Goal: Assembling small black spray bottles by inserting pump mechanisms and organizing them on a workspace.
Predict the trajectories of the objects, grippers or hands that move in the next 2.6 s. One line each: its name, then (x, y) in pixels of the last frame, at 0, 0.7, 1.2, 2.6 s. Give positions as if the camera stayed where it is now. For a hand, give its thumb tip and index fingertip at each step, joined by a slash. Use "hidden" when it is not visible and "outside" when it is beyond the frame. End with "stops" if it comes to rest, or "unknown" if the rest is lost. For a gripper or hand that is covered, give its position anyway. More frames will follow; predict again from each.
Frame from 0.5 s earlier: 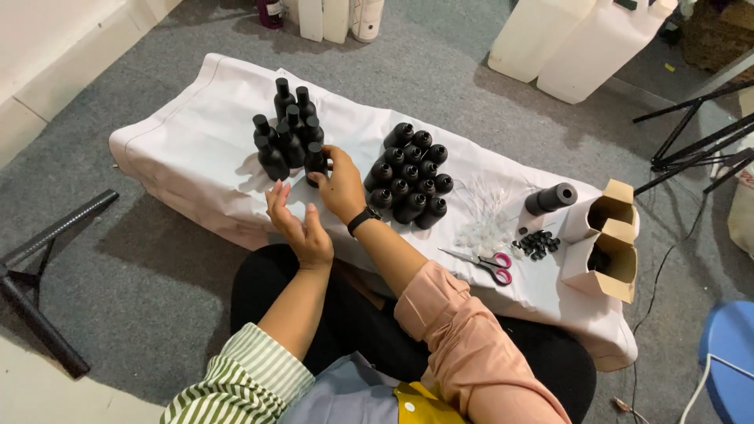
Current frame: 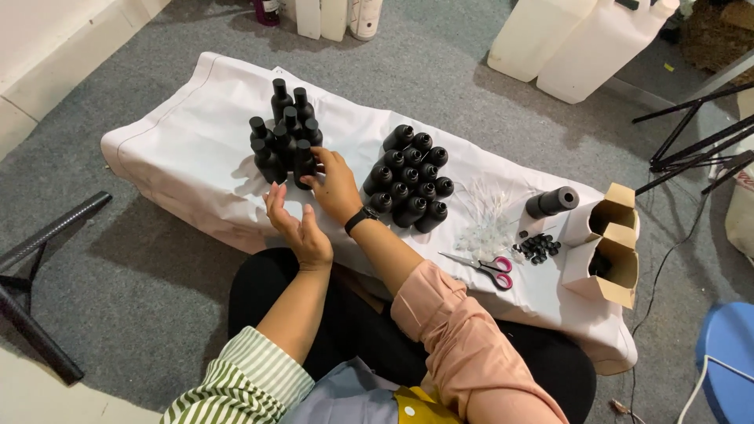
right hand: (304, 174)/(313, 148) (296, 175)/(301, 152) (318, 184)/(326, 156) (459, 230)/(462, 217)

